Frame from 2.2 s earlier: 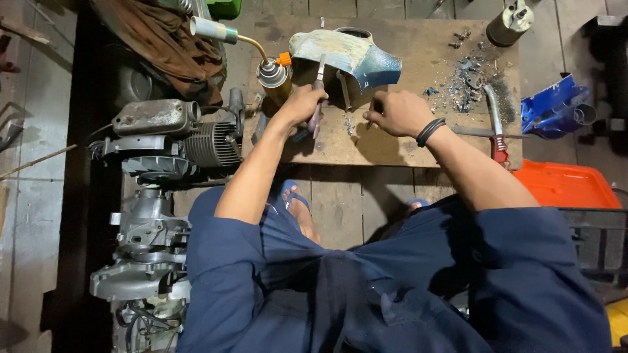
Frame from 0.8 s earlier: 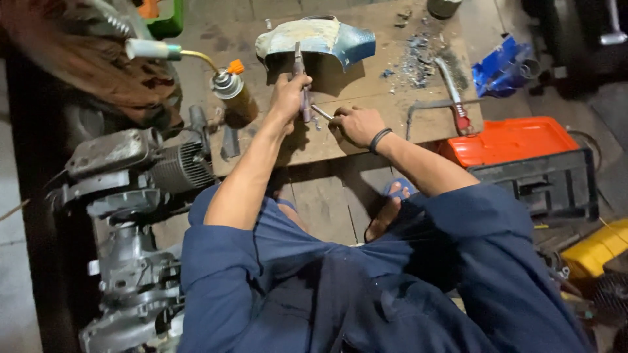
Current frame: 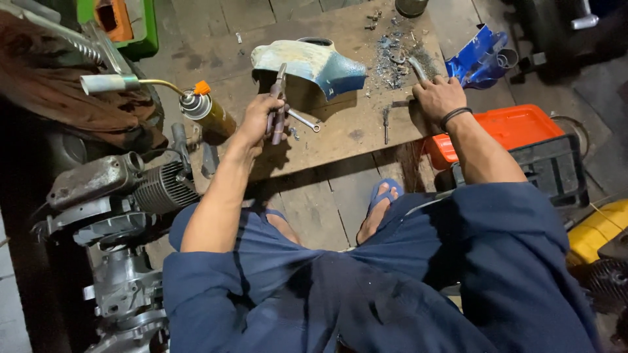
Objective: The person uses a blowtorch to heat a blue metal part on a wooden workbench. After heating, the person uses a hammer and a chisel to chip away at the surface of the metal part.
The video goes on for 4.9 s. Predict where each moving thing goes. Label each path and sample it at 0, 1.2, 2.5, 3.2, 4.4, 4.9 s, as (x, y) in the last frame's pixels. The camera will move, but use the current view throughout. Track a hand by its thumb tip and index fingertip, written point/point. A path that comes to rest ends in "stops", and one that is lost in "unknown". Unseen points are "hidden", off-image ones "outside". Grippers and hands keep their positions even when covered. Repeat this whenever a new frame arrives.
flat metal scraper blade: (410, 102) (379, 81) (379, 79) (368, 80) (338, 84) (334, 85)
right hand: (422, 93)/(421, 94) (386, 80)/(391, 74) (388, 80)/(396, 74) (376, 81)/(386, 77) (352, 83)/(355, 79) (350, 84)/(352, 80)

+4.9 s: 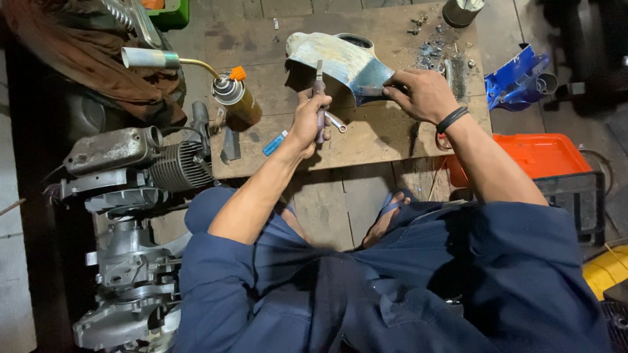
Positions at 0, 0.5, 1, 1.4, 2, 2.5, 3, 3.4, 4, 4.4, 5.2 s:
flat metal scraper blade: (376, 91) (374, 91) (401, 83) (438, 74) (433, 103) (417, 97) (422, 84) (422, 83) (423, 81) (421, 86) (406, 92)
right hand: (388, 90)/(391, 86) (386, 89)/(389, 87) (412, 80)/(432, 82) (452, 82)/(457, 78) (447, 106)/(446, 103) (426, 98)/(431, 92) (436, 85)/(442, 80) (435, 85)/(438, 79) (436, 85)/(440, 77) (432, 89)/(437, 80) (418, 97)/(418, 91)

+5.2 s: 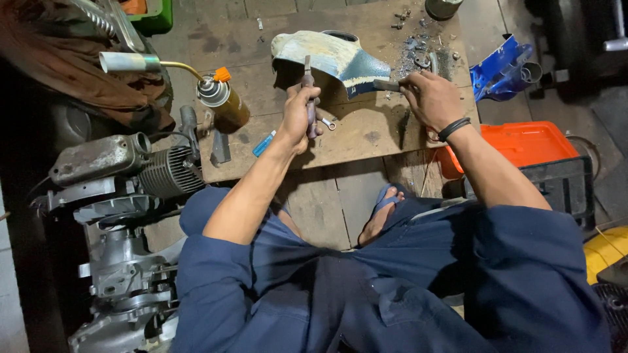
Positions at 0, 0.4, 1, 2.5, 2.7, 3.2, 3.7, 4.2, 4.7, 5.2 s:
flat metal scraper blade: (391, 86) (380, 87) (372, 88) (359, 90) (400, 72) (407, 97) (409, 99) (414, 78) (410, 73) (407, 74)
right hand: (404, 90)/(404, 85) (392, 90)/(393, 85) (384, 89)/(385, 83) (377, 87)/(377, 83) (414, 72)/(414, 67) (413, 104)/(412, 98) (424, 104)/(421, 102) (433, 76)/(430, 72) (427, 66)/(420, 66) (426, 68)/(419, 66)

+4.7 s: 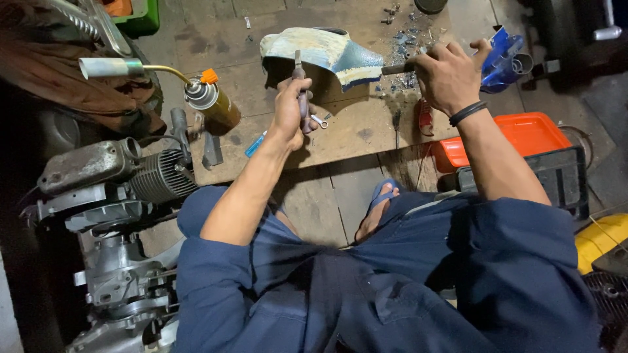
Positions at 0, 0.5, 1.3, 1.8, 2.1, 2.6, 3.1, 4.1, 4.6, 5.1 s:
flat metal scraper blade: (399, 69) (397, 70) (393, 78) (392, 79) (388, 85) (391, 80) (389, 79) (389, 81) (389, 74) (383, 79)
right hand: (416, 62)/(409, 61) (416, 63)/(408, 61) (418, 70)/(404, 71) (405, 79)/(409, 73) (406, 87)/(404, 86) (409, 86)/(410, 83) (407, 83)/(405, 77) (403, 85)/(399, 80) (407, 76)/(403, 72) (399, 81)/(393, 76)

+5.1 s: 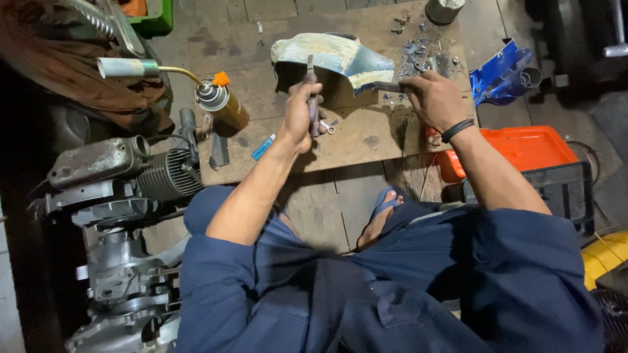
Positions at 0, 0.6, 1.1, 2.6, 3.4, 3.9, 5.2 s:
flat metal scraper blade: (391, 87) (397, 85) (387, 88) (372, 93) (377, 90) stops
right hand: (408, 90)/(402, 85) (414, 88)/(408, 82) (405, 94)/(399, 85) (391, 94)/(384, 86) (396, 93)/(389, 84) (397, 91)/(389, 86) (401, 95)/(395, 88)

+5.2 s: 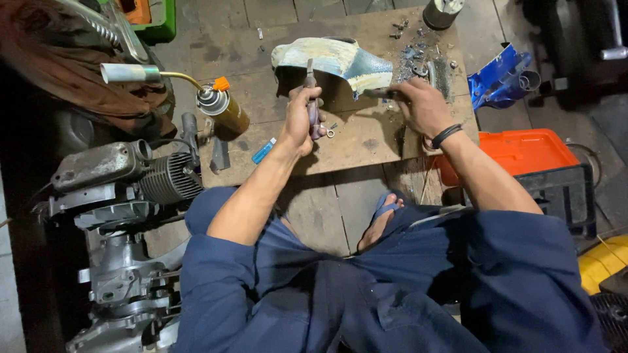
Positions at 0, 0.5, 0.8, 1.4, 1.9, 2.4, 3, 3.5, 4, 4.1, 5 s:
right hand: (398, 98)/(392, 92) (391, 102)/(384, 93) (388, 102)/(380, 93) (401, 95)/(396, 86) (391, 92)/(384, 87) (380, 98)/(375, 96) (397, 92)/(392, 87) (392, 97)/(386, 92) stops

